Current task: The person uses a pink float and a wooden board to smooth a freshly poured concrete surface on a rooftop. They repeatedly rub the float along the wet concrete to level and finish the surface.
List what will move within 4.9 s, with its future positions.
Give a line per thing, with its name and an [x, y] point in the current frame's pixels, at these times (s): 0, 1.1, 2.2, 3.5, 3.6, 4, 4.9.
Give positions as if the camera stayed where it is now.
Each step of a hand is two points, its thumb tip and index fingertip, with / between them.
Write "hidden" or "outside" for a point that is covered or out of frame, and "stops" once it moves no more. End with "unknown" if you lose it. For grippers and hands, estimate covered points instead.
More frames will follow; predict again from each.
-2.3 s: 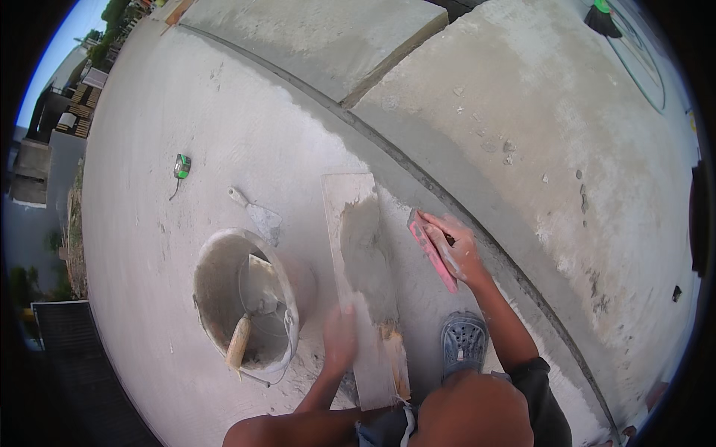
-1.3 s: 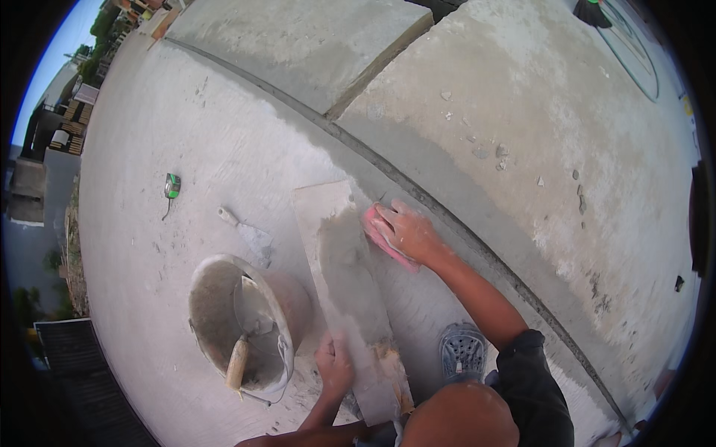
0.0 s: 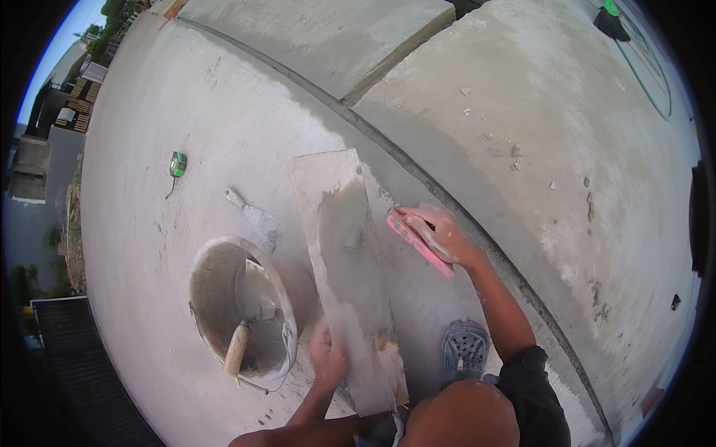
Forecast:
pink hand float: [420, 241] [456, 328] [429, 246] [446, 239] [444, 236] [436, 233] [435, 285]
wooden board with mortar: [348, 277] [383, 276] [368, 288] [368, 289] [372, 286] stops
left hand: [339, 321]/[342, 310] [367, 308]/[370, 299] [356, 319]/[354, 311] [356, 319]/[355, 309] [359, 317]/[358, 307] [359, 314]/[356, 305] [357, 306]/[359, 298]
right hand: [406, 222]/[400, 208] [444, 307]/[430, 305] [422, 235]/[424, 215] [438, 234]/[442, 213] [432, 233]/[434, 212] [428, 227]/[427, 209] [431, 273]/[420, 252]

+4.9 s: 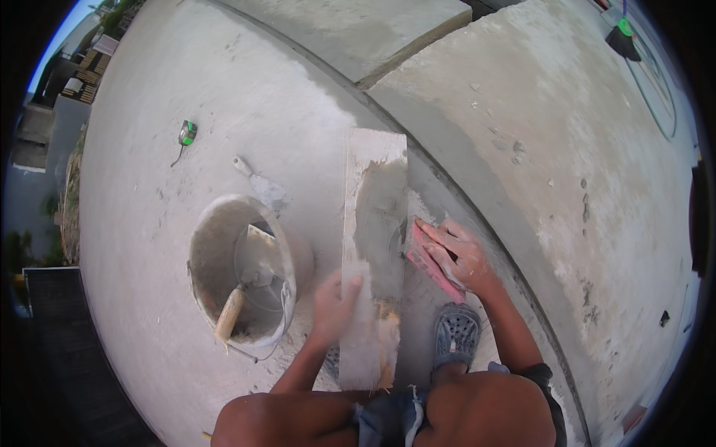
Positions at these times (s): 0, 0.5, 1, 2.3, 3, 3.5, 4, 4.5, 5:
pink hand float: [434, 260] [464, 267] [387, 163] [364, 145] [361, 133] [372, 186] [424, 231] [458, 269] [458, 310]
wooden board with mortar: [374, 257] [356, 253] [348, 256] [329, 221] [333, 220] [342, 239] [361, 252] [382, 268] [387, 263]
left hand: [356, 278]/[358, 271] [342, 274]/[342, 266] [340, 293]/[340, 285] [326, 275]/[326, 269] [332, 276]/[331, 269] [339, 292]/[338, 282] [342, 283]/[347, 278] [362, 282]/[367, 276] [367, 287]/[369, 280]
right hand: [431, 249]/[422, 227] [461, 238]/[442, 242] [381, 151]/[388, 136] [356, 145]/[364, 136] [353, 131]/[362, 124] [360, 161]/[367, 149] [415, 208]/[414, 189] [449, 252]/[443, 231] [445, 306]/[434, 300]

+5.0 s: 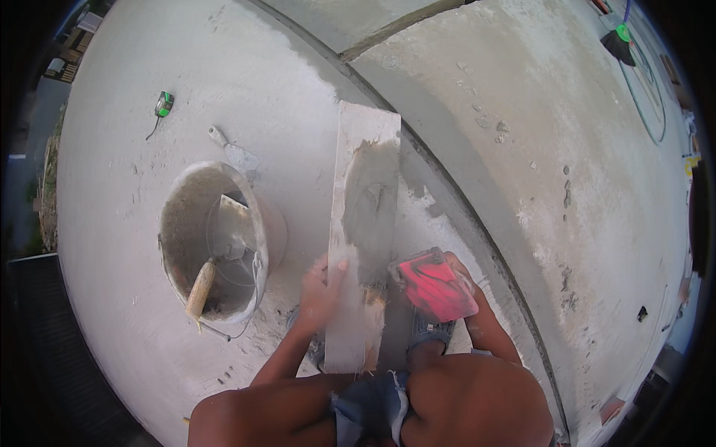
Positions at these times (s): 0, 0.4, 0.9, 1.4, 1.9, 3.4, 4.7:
pink hand float: [435, 287] [483, 262] [441, 236] [430, 254] [448, 252] [410, 233] [469, 257]
wooden board with mortar: [362, 237] [332, 240] [328, 242] [343, 246] [348, 242] [376, 250] [342, 245]
left hand: [342, 261]/[344, 255] [311, 259]/[314, 253] [311, 275]/[313, 266] [324, 274]/[324, 265] [328, 269]/[329, 262] [356, 268]/[359, 261] [322, 266]/[323, 257]
right hand: [422, 283]/[410, 277] [478, 244]/[479, 224] [435, 227]/[439, 205] [427, 236]/[428, 214] [442, 246]/[448, 223] [397, 217]/[389, 208] [463, 251]/[465, 233]

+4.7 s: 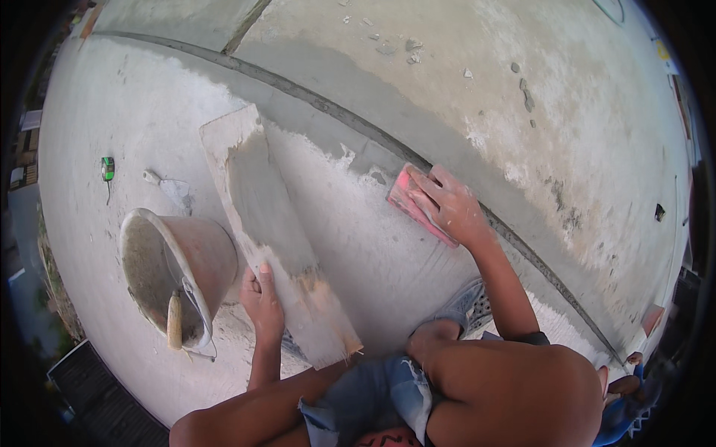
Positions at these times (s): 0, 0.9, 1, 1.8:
pink hand float: [423, 205] [441, 214] [433, 244] [426, 238]
wooden board with mortar: [279, 237] [297, 235] stops
left hand: [262, 266]/[266, 255] [278, 268]/[282, 258] stops
right hand: [413, 200]/[410, 178] [428, 220]/[426, 198] [426, 239]/[422, 216] [416, 234]/[414, 211]

